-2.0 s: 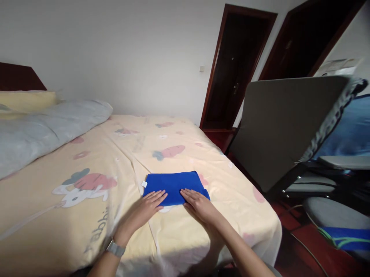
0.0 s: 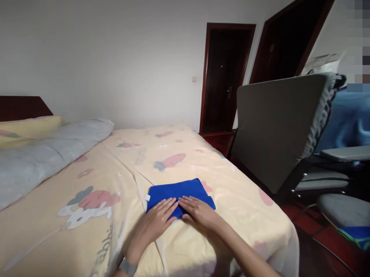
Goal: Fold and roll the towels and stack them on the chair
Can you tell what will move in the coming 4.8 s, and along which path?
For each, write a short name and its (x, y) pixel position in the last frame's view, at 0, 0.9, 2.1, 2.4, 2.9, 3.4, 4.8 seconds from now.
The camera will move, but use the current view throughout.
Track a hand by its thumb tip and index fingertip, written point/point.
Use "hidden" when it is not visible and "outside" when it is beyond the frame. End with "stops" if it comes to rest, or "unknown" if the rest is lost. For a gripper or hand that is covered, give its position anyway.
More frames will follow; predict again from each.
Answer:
blue towel: (179, 196) (176, 196) (177, 196) (177, 197) (177, 193) (176, 189) (175, 181)
left hand: (173, 220)/(178, 204) (151, 211)/(154, 207) (150, 199)/(150, 202) (149, 200)/(149, 203) (170, 205)/(177, 195) (159, 201)/(163, 193) (153, 187)/(159, 180)
right hand: (184, 218)/(179, 203) (205, 202)/(198, 196) (205, 187)/(203, 194) (205, 189)/(204, 193) (182, 204)/(177, 192) (193, 194)/(189, 188) (198, 182)/(192, 175)

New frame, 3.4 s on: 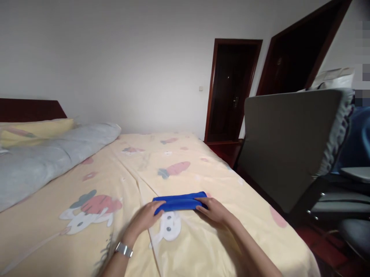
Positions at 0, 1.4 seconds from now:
blue towel: (180, 202) (179, 193)
left hand: (162, 213)/(166, 204) (156, 197)/(162, 190)
right hand: (197, 208)/(194, 201) (203, 196)/(197, 187)

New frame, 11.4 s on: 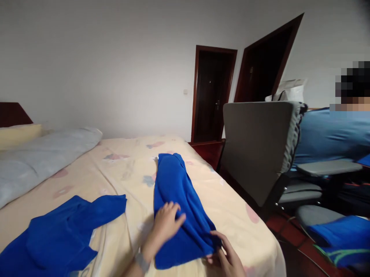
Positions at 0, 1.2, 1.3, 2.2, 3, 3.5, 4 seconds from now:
blue towel: (178, 212) outside outside (160, 213) (164, 229) (161, 207) (158, 196)
right hand: (216, 241)/(209, 235) outside (232, 265)/(247, 276) (193, 240)/(189, 242) (197, 244)/(202, 254) (178, 192)/(176, 195) (165, 170)/(164, 171)

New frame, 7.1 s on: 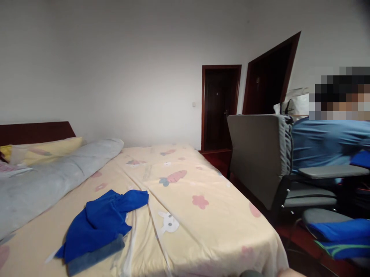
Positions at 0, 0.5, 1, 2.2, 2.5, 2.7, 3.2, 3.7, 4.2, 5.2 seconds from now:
blue towel: hidden hidden (187, 228) (180, 208) (180, 207) (182, 208) stops

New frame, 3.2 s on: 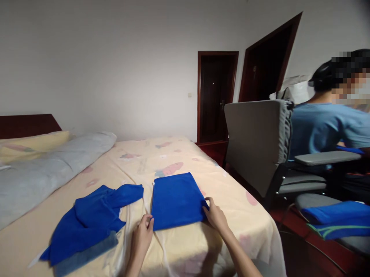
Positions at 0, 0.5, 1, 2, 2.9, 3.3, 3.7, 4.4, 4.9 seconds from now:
left hand: (151, 218)/(152, 217) (155, 225)/(157, 223) (164, 240)/(166, 221) (160, 231)/(164, 230) (158, 222)/(156, 225) (158, 221)/(156, 223) (178, 232)/(183, 224) (162, 234)/(169, 223) (171, 232)/(181, 223)
right hand: (206, 206)/(206, 200) (202, 213)/(201, 209) (201, 223)/(199, 211) (203, 223)/(197, 222) (203, 214)/(204, 216) (204, 212)/(203, 213) (189, 222)/(185, 219) (204, 222)/(197, 211) (188, 229)/(180, 219)

